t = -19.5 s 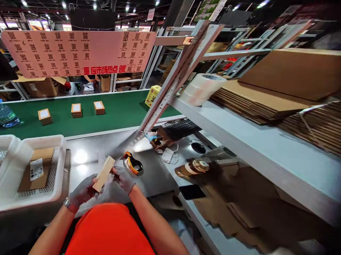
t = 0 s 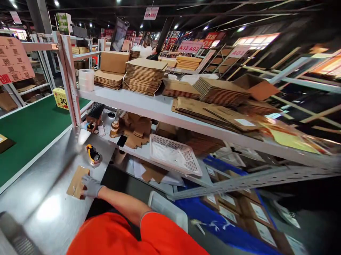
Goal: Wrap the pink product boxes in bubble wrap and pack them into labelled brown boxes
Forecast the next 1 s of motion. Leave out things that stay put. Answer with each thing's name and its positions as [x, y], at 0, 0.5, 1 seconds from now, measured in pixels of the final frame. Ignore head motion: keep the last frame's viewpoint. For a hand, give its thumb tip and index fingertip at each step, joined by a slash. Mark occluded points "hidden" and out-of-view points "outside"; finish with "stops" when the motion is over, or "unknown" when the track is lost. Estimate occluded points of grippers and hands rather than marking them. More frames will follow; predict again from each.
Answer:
white shipping label: hidden [92, 187] [106, 168]
right hand: [77, 197]/[78, 185] [92, 181]/[93, 182] [115, 170]/[112, 176]

